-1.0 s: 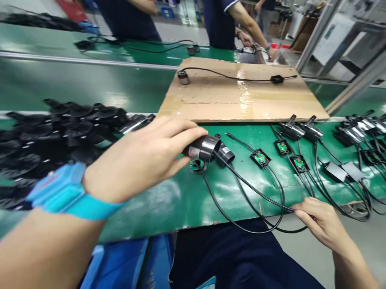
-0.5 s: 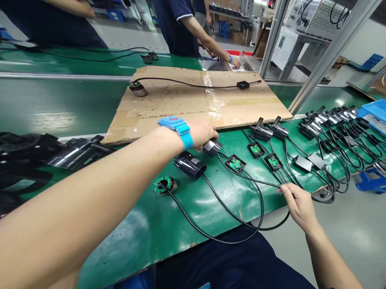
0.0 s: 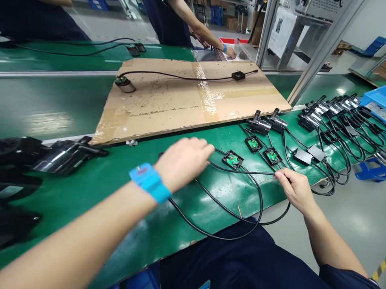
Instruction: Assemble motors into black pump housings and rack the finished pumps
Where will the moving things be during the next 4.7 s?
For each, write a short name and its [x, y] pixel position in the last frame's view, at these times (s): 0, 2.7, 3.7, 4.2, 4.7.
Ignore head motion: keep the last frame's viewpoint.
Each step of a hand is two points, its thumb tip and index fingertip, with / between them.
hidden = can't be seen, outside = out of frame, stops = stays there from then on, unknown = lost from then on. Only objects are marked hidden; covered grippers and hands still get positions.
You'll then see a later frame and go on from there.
motor with green circuit board and cable: [143, 195] [143, 195] [129, 218] [154, 207] [168, 198]
left hand: [211, 160]/[207, 160] [226, 208]/[230, 197] [168, 211]/[129, 204] [161, 218]/[146, 176] [77, 166]/[36, 162]
right hand: [276, 173]/[274, 181] [226, 139]/[225, 124] [154, 254]/[138, 184] [153, 228]/[155, 193] [162, 226]/[178, 181]

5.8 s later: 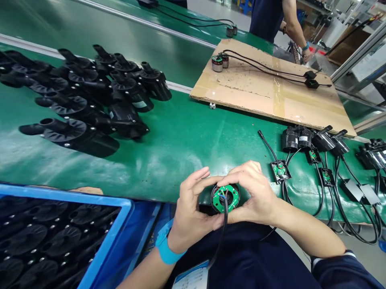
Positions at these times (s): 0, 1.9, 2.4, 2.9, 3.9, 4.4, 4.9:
motor with green circuit board and cable: [225, 197] hidden hidden [196, 144] hidden hidden hidden
black pump housing: [221, 200] hidden hidden [190, 144] [190, 131] [190, 124] [190, 124]
motor with green circuit board and cable: [217, 63] [217, 63] [217, 63] [217, 63] [223, 58] [209, 77] [129, 184]
right hand: [209, 224]/[218, 185] [231, 248]/[218, 218] [229, 248]/[218, 220] [238, 248]/[228, 229] unknown

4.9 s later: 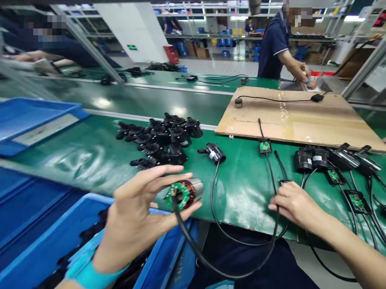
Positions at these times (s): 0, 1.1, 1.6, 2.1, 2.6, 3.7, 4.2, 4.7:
motor with green circuit board and cable: [183, 194] [304, 206] [267, 241] [222, 240] [232, 237] hidden [168, 191] [172, 201]
black pump housing: [148, 165] [151, 176] [211, 227] [219, 240] [219, 235] [165, 179] [166, 192] [174, 203]
left hand: [198, 203]/[171, 163] [159, 179]/[150, 163] [207, 203]/[225, 209] [221, 210]/[229, 235] unknown
right hand: [270, 207]/[272, 207] [342, 216]/[288, 187] [268, 272]/[263, 220] [212, 272]/[219, 224] [223, 267]/[232, 213] [123, 227]/[132, 162] [144, 222]/[148, 174] [164, 224]/[159, 191]

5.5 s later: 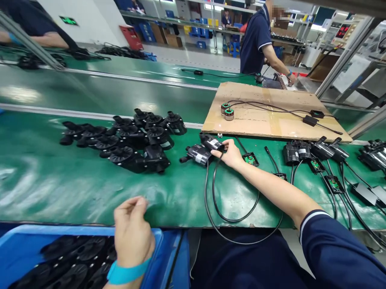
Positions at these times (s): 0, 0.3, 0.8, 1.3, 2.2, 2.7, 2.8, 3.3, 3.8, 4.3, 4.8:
black pump with cable: [304, 151] [304, 151] [304, 151] [304, 151] [304, 151] [304, 151] [304, 151] [304, 151] [304, 151] [330, 154] [343, 157]
black pump with cable: [291, 153] [291, 153] [291, 153] [291, 153] [291, 153] [291, 153] [291, 153] [291, 153] [291, 153] [317, 159] [334, 161]
black pump housing: [200, 155] [200, 155] [200, 155] [200, 155] [200, 155] [206, 149] [211, 149] [248, 153] [273, 155] [298, 160] [318, 157]
black pump housing: [213, 144] [210, 148] [210, 148] [210, 148] [210, 148] [217, 144] [220, 142] [254, 143] [277, 144] [301, 148] [320, 150]
left hand: [145, 199]/[140, 200] [209, 180]/[209, 174] [249, 167]/[250, 159] [266, 191]/[272, 179] [213, 165]/[196, 143] [214, 159]/[202, 139] [218, 159]/[208, 139] [249, 163]/[249, 143] [273, 165]/[276, 141] [301, 169]/[300, 145] [318, 162]/[312, 135]
right hand: [214, 151]/[222, 143] [237, 219]/[237, 206] [253, 164]/[252, 165] [284, 200]/[276, 194] [271, 247]/[265, 220] [260, 235]/[255, 236] [262, 237]/[260, 242] [271, 260]/[270, 253] [281, 248]/[277, 244] [321, 250]/[315, 242] [351, 256]/[345, 235]

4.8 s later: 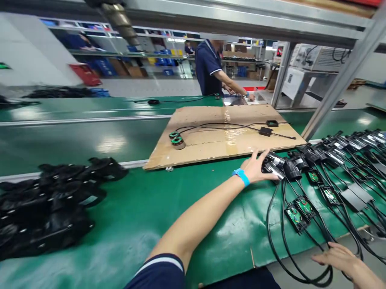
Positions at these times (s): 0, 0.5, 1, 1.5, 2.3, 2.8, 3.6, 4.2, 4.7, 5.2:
motor with green circuit board and cable: [179, 143] [178, 139] [170, 150] [169, 170] [169, 217] [163, 226] stops
motor with green circuit board and cable: [174, 137] [176, 134] hidden hidden [187, 203] [187, 205] [187, 205] [188, 205] [189, 205] [189, 209]
left hand: [274, 176]/[265, 148] [190, 141]/[176, 130] [177, 139]/[178, 139] unknown
right hand: [325, 283]/[315, 256] [234, 158]/[233, 146] [209, 141]/[214, 125] [205, 224]/[212, 215] [257, 208]/[257, 193] [259, 216]/[257, 207] [256, 210]/[256, 204] [201, 222]/[205, 220] [194, 251]/[197, 246] [194, 194]/[194, 200]

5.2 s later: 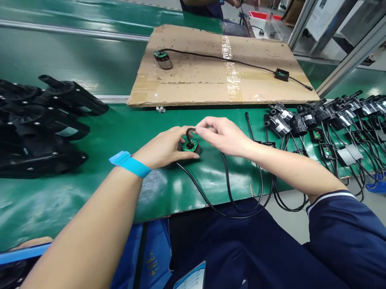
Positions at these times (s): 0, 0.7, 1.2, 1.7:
motor with green circuit board and cable: [191, 148] [188, 145] [186, 143] [171, 146]
black pump housing: [60, 126] [60, 126] [54, 124] [57, 110]
left hand: [202, 155]/[195, 141] [132, 141]/[123, 120] [41, 123]/[15, 112] [47, 97]/[36, 100]
right hand: [197, 129]/[198, 136] [209, 152]/[206, 145] [181, 154]/[182, 138] [167, 173]/[169, 135]

